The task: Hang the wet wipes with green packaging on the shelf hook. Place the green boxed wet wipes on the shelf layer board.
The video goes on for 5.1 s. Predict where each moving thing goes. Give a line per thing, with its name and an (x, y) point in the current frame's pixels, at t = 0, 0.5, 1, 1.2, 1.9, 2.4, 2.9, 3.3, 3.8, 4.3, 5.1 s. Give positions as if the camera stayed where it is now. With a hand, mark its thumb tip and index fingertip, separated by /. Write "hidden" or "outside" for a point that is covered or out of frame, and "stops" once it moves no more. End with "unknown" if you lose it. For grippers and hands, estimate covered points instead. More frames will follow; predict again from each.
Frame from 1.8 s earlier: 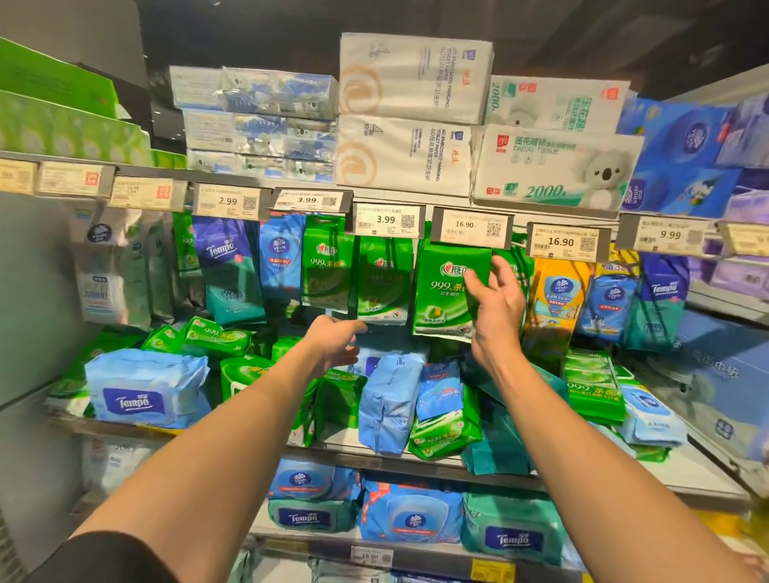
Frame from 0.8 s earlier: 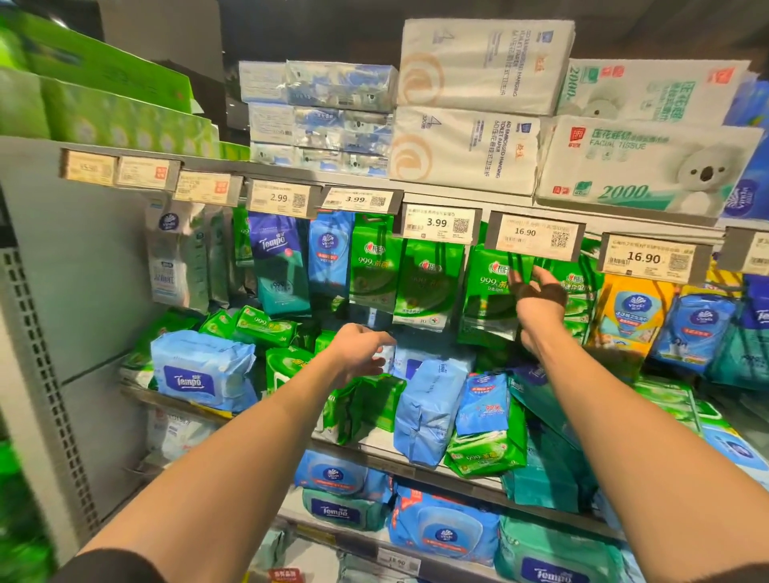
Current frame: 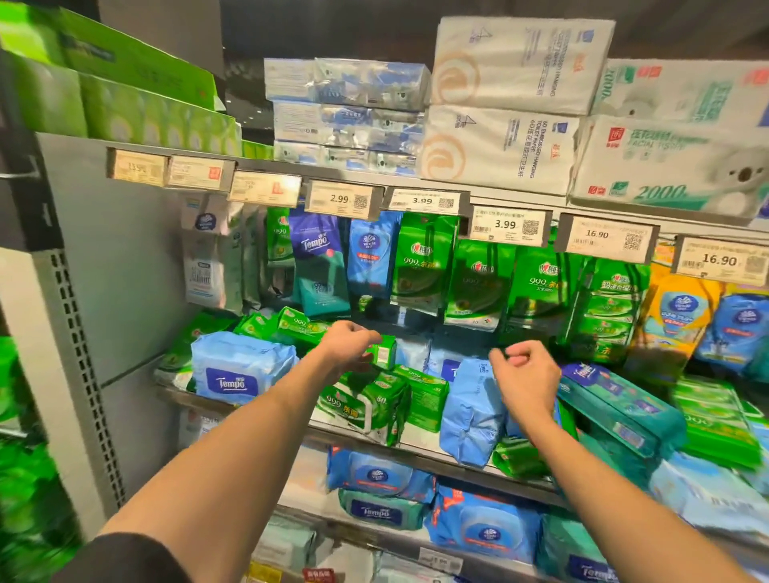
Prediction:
green wet wipes box with white lid: (255, 326) (257, 325) (259, 324) (260, 324) (254, 304) (295, 325) (633, 410) outside (739, 377) (658, 370) (420, 351)
green wet wipes box with white lid: (300, 327) (300, 327) (273, 325) (277, 325) (295, 310) (368, 333) (750, 457) outside outside (760, 377) (517, 363)
left hand: (381, 340)/(374, 340) (260, 318)/(262, 299) (247, 327)/(265, 304) (248, 332)/(267, 317) (235, 305)/(238, 291) (261, 330)/(268, 309) (605, 424)/(598, 387) (747, 422)/(747, 384) (711, 392)/(708, 354) (637, 383)/(634, 351) (396, 375)/(399, 345)
right hand: (495, 352)/(505, 354) (296, 341)/(319, 291) (290, 338)/(282, 300) (288, 335)/(282, 307) (306, 331)/(306, 288) (387, 362)/(384, 312) outside outside outside outside (569, 393)/(548, 344)

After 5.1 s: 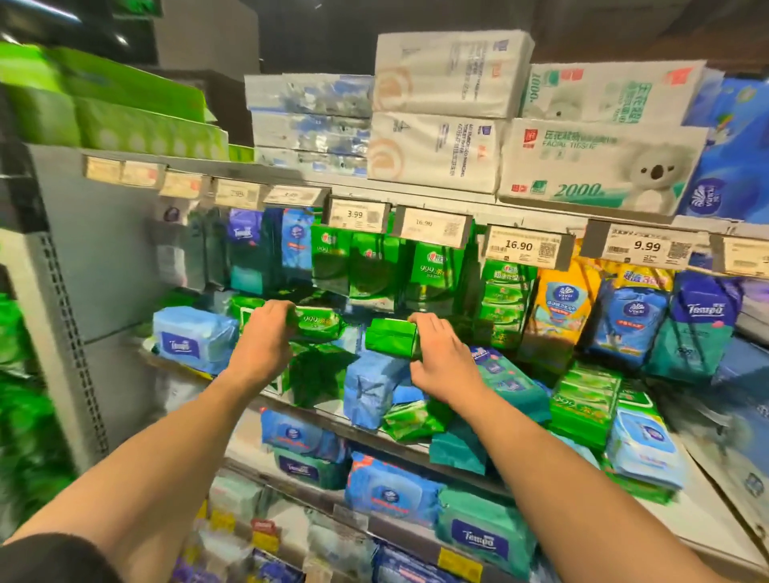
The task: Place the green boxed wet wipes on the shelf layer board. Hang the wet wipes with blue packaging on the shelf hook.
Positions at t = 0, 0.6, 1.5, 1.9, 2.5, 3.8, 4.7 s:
green wet wipes box with white lid: (312, 323) (291, 327) (285, 330) stops
green wet wipes box with white lid: (393, 338) (348, 344) (358, 348) stops
blue and teal Tempo wipes pack: (509, 385) (509, 385) (509, 385) (477, 371) (514, 378) (461, 341) (303, 302)
left hand: (281, 339)/(289, 316) (287, 355)/(279, 339) (449, 353)/(435, 337) (440, 369)/(423, 354) (442, 379)/(420, 368) (455, 324)/(439, 340) (256, 305)/(254, 323)
right hand: (421, 362)/(411, 320) (371, 371)/(359, 337) (514, 381)/(546, 360) (463, 389)/(507, 366) (515, 396)/(547, 373) (440, 384)/(498, 358) (267, 332)/(325, 320)

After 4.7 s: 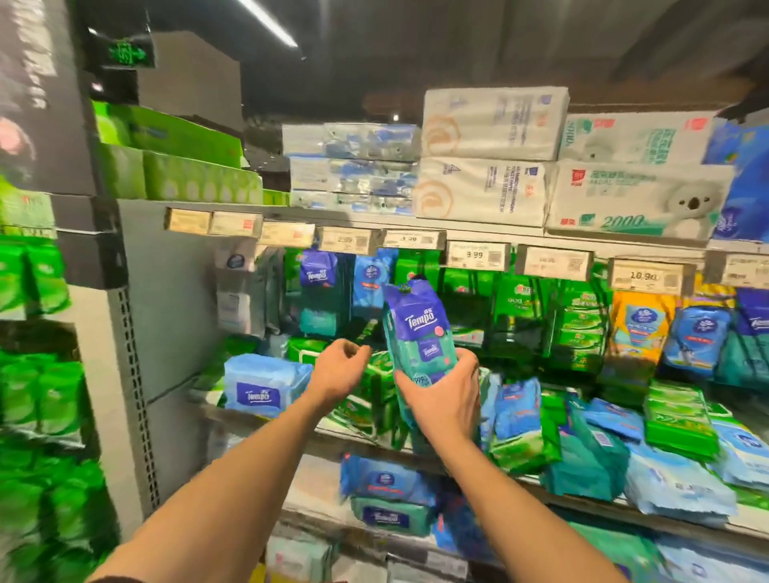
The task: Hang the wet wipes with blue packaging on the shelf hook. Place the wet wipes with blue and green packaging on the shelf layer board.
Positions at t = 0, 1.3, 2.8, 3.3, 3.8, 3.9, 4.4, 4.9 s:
blue and teal Tempo wipes pack: (421, 340) (282, 281) (292, 284) (304, 290) stops
left hand: (370, 347)/(363, 364) (237, 334)/(232, 338) (232, 321)/(229, 325) (232, 310)/(224, 310) (305, 314)/(297, 310) (330, 329)/(324, 324) (505, 396)/(489, 384) (553, 416)/(524, 400)
right hand: (396, 373)/(448, 357) (258, 296)/(301, 291) (270, 309)/(313, 299) (269, 301)/(335, 297) (314, 335)/(361, 313) (346, 360)/(387, 340) (578, 423)/(602, 419) (633, 432)/(653, 427)

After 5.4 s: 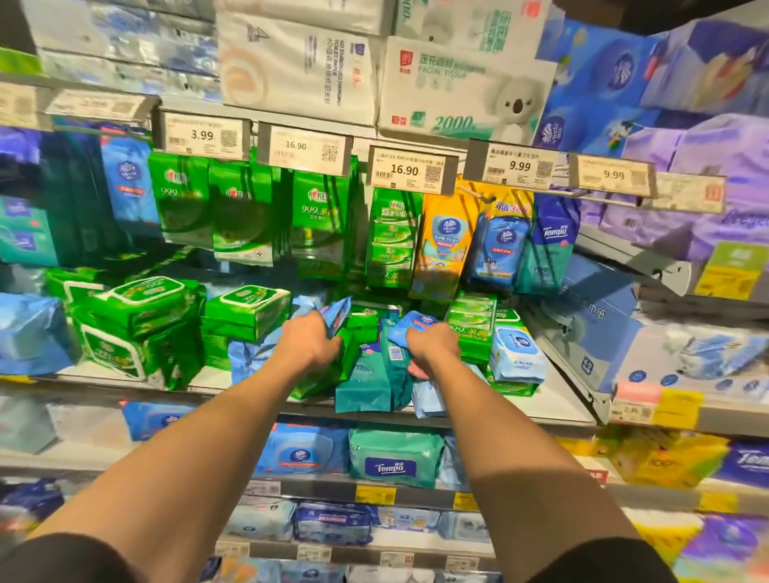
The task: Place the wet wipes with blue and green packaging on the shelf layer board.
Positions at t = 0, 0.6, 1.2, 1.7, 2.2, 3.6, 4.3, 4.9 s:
small blue Vinda wipes pouch: (332, 317) (336, 325) (341, 325) (344, 336) (331, 323) outside (71, 193) (122, 194)
small blue Vinda wipes pouch: (412, 329) (407, 336) (391, 340) (383, 344) (382, 357) (180, 272) (157, 273) (141, 254)
left hand: (339, 336)/(317, 332) (350, 342)/(323, 335) (368, 351)/(320, 318) (364, 345)/(330, 324) (336, 333)/(326, 321) (30, 185)/(20, 160) (94, 214)/(99, 199) (129, 226)/(137, 225)
right hand: (408, 336)/(421, 339) (403, 334)/(420, 345) (389, 363)/(398, 357) (380, 364)/(387, 356) (393, 359)/(395, 352) (195, 307)/(204, 294) (186, 310)/(179, 296) (176, 289)/(170, 275)

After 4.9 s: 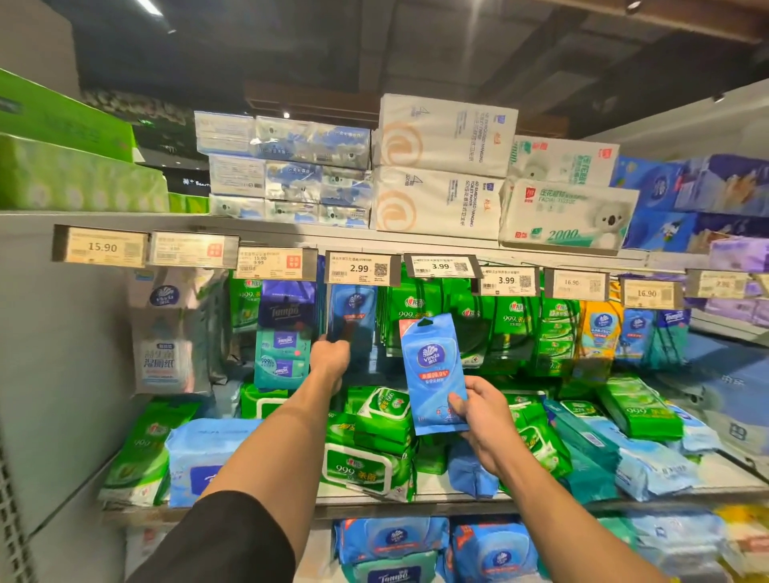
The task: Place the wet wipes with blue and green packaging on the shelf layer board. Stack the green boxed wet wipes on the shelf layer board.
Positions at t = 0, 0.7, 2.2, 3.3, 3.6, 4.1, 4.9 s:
small blue Vinda wipes pouch: (434, 374) (413, 359) (355, 319) (348, 316) stops
left hand: (345, 344)/(336, 340) (372, 358)/(361, 383) (352, 425)/(318, 387) (607, 519)/(555, 473) (640, 501)/(589, 456) (677, 465)/(627, 432) (663, 438)/(615, 414)
right hand: (450, 401)/(445, 389) (427, 386)/(421, 372) (363, 341)/(370, 353) (655, 510)/(646, 472) (670, 500)/(664, 471) (709, 474)/(707, 453) (672, 428)/(663, 404)

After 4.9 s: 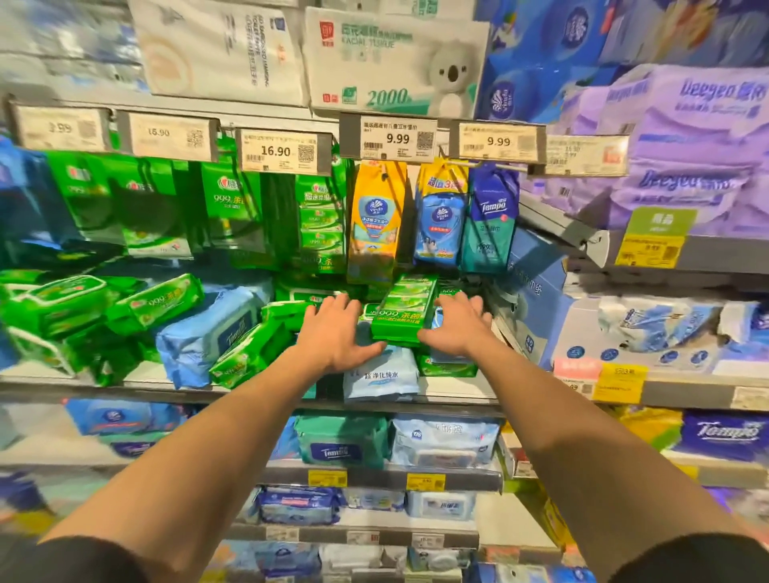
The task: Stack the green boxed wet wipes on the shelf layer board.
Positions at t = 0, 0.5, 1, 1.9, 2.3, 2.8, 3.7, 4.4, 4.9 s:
green mini wet wipes multipack: (405, 308) (399, 307) (394, 334) (298, 258) (315, 257) (317, 247) (323, 253) (302, 246) (308, 266)
left hand: (386, 344)/(358, 317) (339, 345)/(315, 314) (336, 365)/(308, 335) (211, 350)/(203, 315) (228, 335)/(217, 300) (231, 326)/(222, 296) (262, 314)/(254, 280) (252, 313)/(243, 281) (242, 310)/(232, 279)
right hand: (420, 335)/(437, 310) (388, 316)/(416, 318) (397, 351)/(404, 339) (293, 315)/(319, 269) (314, 313)/(337, 271) (317, 297)/(339, 251) (320, 306)/(354, 262) (307, 290)/(312, 256) (309, 308)/(320, 273)

